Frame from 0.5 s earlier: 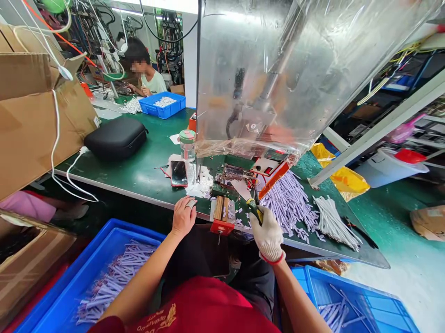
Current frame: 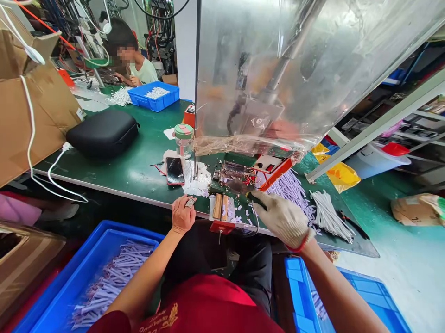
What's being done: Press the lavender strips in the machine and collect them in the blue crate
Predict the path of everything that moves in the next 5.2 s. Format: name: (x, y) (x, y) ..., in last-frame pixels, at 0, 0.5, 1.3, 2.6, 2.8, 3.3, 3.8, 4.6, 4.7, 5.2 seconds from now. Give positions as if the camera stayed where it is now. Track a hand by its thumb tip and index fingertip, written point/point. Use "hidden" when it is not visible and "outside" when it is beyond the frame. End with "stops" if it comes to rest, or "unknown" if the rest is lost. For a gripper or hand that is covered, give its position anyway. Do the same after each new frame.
scraper with yellow and black handle: (248, 192) (227, 203) (231, 202) stops
lavender strip: hidden hidden hidden hidden (298, 168) (230, 201) (229, 199) stops
left hand: (193, 206)/(196, 199) (190, 205)/(190, 198) (190, 205)/(192, 198) (192, 205)/(194, 198) (192, 203)/(194, 198) (191, 203)/(194, 199) (191, 203)/(194, 199) (229, 199)/(226, 193) (231, 197)/(228, 196) (234, 193)/(229, 200)
right hand: (254, 201)/(251, 191) (239, 216)/(235, 205) (286, 178)/(287, 179) unknown

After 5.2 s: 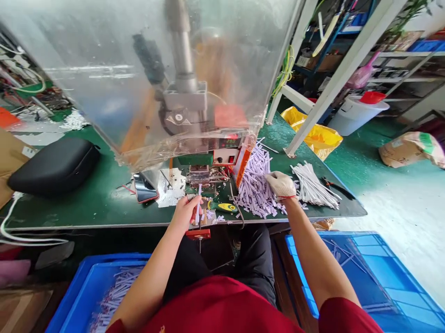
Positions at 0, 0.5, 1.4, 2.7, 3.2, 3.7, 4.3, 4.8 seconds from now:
lavender strip: (198, 203) (173, 218) (175, 219) hidden hidden hidden hidden hidden
fanned bunch of lavender strips: hidden hidden hidden hidden hidden (187, 209) (163, 225) (174, 220)
lavender strip: hidden hidden hidden hidden hidden (239, 214) (202, 201) (204, 205)
left hand: (203, 196)/(202, 204) (174, 208)/(177, 214) (177, 210)/(181, 212) (195, 226)/(191, 232) unknown

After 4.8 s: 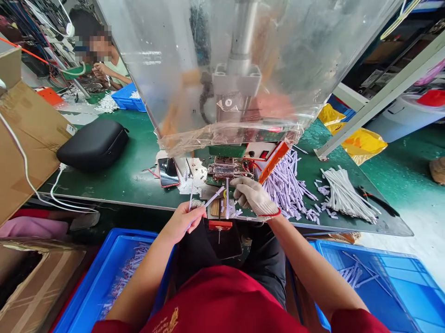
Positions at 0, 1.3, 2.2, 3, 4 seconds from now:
fanned bunch of lavender strips: (199, 208) (203, 199) (190, 204) (209, 193) (184, 206)
lavender strip: hidden (250, 204) (223, 198) (223, 197) hidden
left hand: (205, 207)/(203, 218) (213, 192)/(209, 201) (200, 203)/(201, 212) (223, 194)/(223, 193) (193, 200)/(194, 211)
right hand: (234, 184)/(232, 186) (250, 193)/(249, 204) (225, 183)/(228, 192) (298, 181)/(298, 185) (222, 182)/(222, 189)

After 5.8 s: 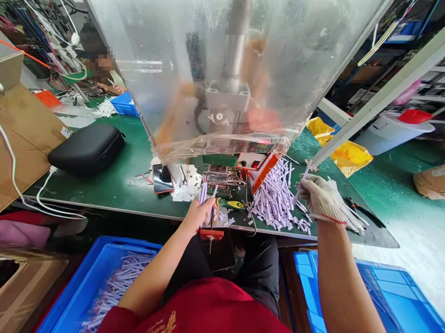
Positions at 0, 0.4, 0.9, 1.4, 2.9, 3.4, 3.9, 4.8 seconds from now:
fanned bunch of lavender strips: (204, 199) (178, 207) (175, 212) (196, 213) (185, 204) (184, 205) (177, 208) (195, 207)
lavender strip: hidden hidden hidden hidden hidden (291, 191) (216, 205) (216, 204)
left hand: (217, 198)/(215, 208) (190, 204)/(189, 216) (185, 210)/(187, 221) (206, 219)/(202, 230) (197, 205)/(195, 215) (195, 206)/(194, 215) (189, 206)/(189, 216) (206, 216)/(196, 227)

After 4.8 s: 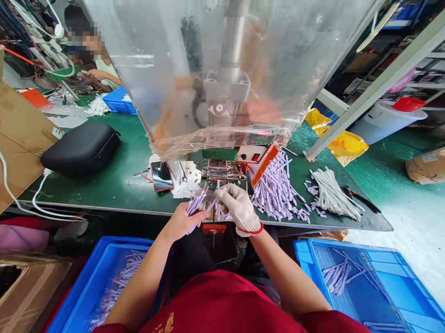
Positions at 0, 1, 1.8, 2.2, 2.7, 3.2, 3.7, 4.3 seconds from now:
fanned bunch of lavender strips: (196, 203) (205, 192) (172, 208) (185, 206) (182, 199) (209, 192) (183, 201) (180, 204)
lavender strip: hidden (295, 179) (218, 198) (216, 199) (219, 199) (217, 199) hidden hidden
left hand: (207, 211)/(198, 223) (218, 192)/(215, 200) (185, 202)/(186, 210) (200, 210)/(195, 217) (196, 199)/(190, 216) (219, 196)/(217, 202) (196, 199)/(194, 210) (192, 201)/(191, 213)
right hand: (217, 191)/(220, 199) (293, 182)/(291, 182) (217, 191)/(219, 199) (220, 188)/(221, 196) (284, 177)/(282, 179) (295, 178)/(294, 179) (221, 192)/(225, 201) (217, 189)/(219, 196)

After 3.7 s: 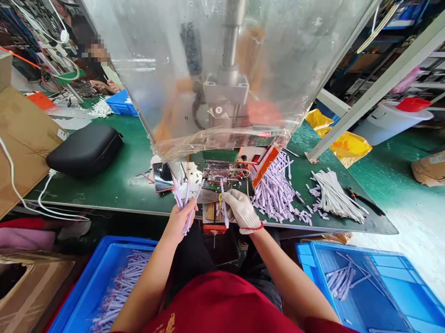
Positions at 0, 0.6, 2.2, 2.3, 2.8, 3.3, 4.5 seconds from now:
fanned bunch of lavender strips: (184, 202) (182, 205) (205, 195) (196, 201) (173, 205) (179, 205) (212, 194)
lavender strip: (224, 203) (219, 200) (213, 196) hidden hidden hidden hidden
lavender strip: hidden hidden hidden (304, 174) (220, 201) stops
left hand: (197, 200)/(195, 210) (193, 202)/(192, 213) (215, 199)/(211, 207) (207, 199)/(206, 208) (185, 201)/(187, 208) (193, 205)/(192, 216) (221, 200)/(216, 204)

